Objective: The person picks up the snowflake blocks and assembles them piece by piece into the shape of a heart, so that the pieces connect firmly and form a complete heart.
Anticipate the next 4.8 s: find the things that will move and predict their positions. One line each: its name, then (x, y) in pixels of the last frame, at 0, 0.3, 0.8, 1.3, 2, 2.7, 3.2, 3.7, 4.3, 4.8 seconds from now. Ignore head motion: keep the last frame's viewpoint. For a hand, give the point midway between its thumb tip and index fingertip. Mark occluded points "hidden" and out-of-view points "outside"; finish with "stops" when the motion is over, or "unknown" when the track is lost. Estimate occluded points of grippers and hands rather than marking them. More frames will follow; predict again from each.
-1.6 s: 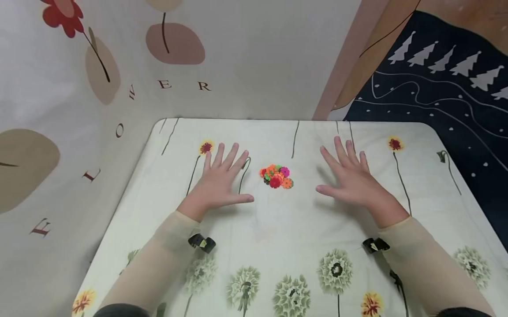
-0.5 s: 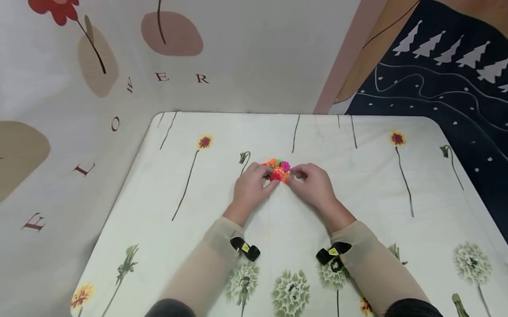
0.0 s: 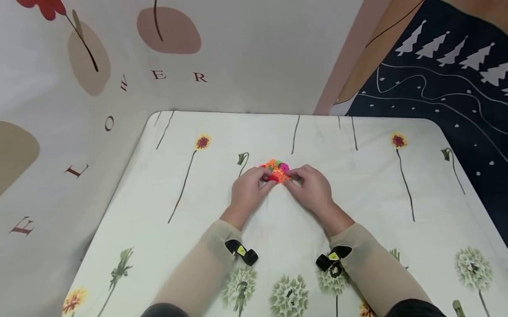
green snowflake block: hidden hidden hidden (286, 182) (286, 182) hidden hidden (288, 180) (289, 175) (288, 171)

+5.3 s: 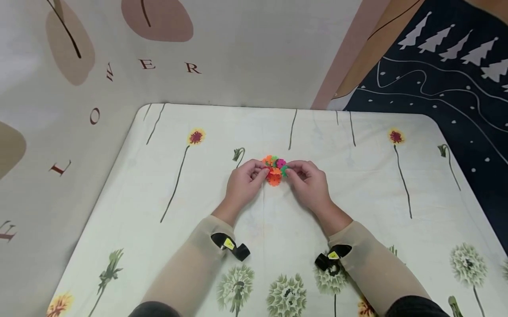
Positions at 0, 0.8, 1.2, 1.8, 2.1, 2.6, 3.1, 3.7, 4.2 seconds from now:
red snowflake block: (268, 170) (267, 171) (267, 170) (264, 167) (261, 168) (256, 163) (255, 159) (257, 162) (259, 163)
orange snowflake block: (275, 172) (275, 173) (275, 172) (273, 171) (270, 171) (264, 167) (262, 164) (265, 165) (266, 168)
green snowflake block: (284, 171) (283, 173) (283, 172) (280, 173) (278, 174) (271, 171) (270, 168) (272, 170) (273, 172)
orange snowflake block: (274, 180) (274, 180) (274, 180) (274, 180) (274, 180) (274, 180) (280, 179) (285, 175) (288, 173)
right hand: (280, 169) (278, 171) (279, 169) (275, 171) (274, 173) (270, 180) (267, 181) (271, 175) (274, 173)

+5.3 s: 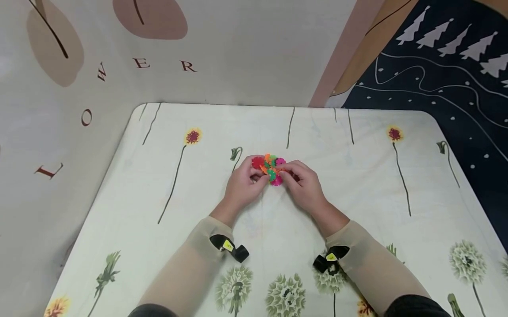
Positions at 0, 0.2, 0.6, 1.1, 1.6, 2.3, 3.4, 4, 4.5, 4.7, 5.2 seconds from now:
right hand: (271, 171) (271, 172) (271, 172) (272, 175) (271, 175) (269, 178) (267, 181) (265, 183) (269, 175) (269, 178) (269, 180)

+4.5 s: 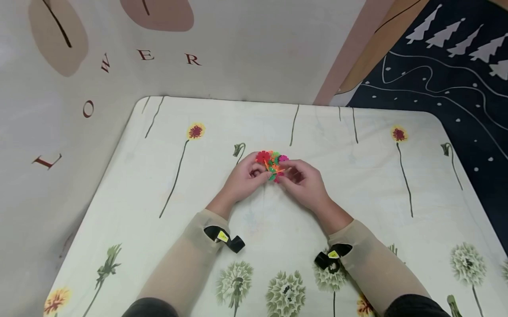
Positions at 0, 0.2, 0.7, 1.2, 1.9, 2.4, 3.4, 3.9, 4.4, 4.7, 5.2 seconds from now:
red snowflake block: (262, 158) (262, 157) (263, 156) (265, 157) (261, 155) (261, 155) (262, 158) (265, 157) (265, 156) (260, 159) (255, 172)
magenta snowflake block: (279, 177) (279, 177) (280, 177) (281, 175) (285, 166) (286, 168) (284, 169) (282, 169) (284, 166) (282, 167) (279, 169)
right hand: (272, 173) (272, 176) (273, 178) (272, 178) (279, 166) (282, 164) (278, 167) (276, 169) (277, 164) (276, 167) (275, 169)

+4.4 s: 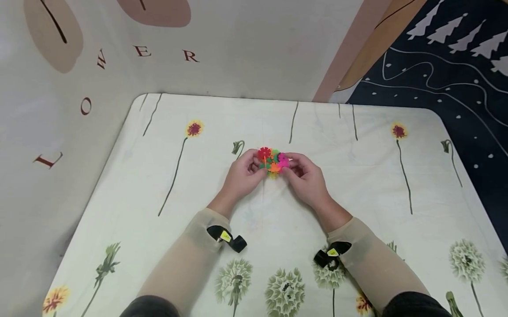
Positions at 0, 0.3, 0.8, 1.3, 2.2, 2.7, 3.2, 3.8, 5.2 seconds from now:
red snowflake block: (264, 154) (259, 157) (254, 170) (255, 173) (256, 191) (257, 191) (256, 192) (256, 190) (253, 192)
orange snowflake block: (265, 161) (262, 164) hidden hidden (262, 189) stops
green snowflake block: (268, 166) (266, 169) (266, 180) (268, 182) (271, 186) (271, 187) (272, 186) (269, 185) (268, 187)
orange snowflake block: (275, 167) (273, 168) (274, 175) (275, 171) (269, 177) stops
magenta snowflake block: (283, 164) (282, 165) (278, 167) (275, 163) (272, 168) stops
right hand: (276, 162) (275, 165) (275, 167) (273, 165) (268, 173) (268, 174) (273, 170) stops

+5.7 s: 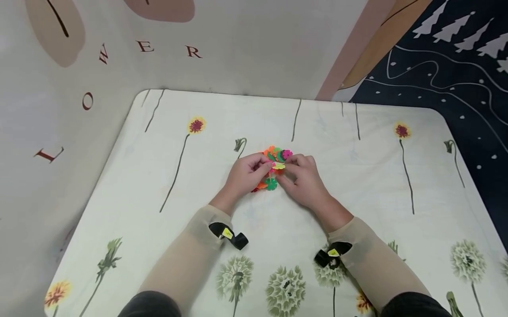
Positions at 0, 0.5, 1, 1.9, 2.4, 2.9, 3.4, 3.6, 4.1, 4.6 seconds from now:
orange snowflake block: (278, 172) (278, 172) (281, 170) (287, 162) (287, 162) (289, 161) (285, 163) stops
right hand: (271, 174) (272, 172) (277, 168) (284, 158) (283, 159) (283, 159) (281, 162) (281, 162) (282, 162) (278, 163)

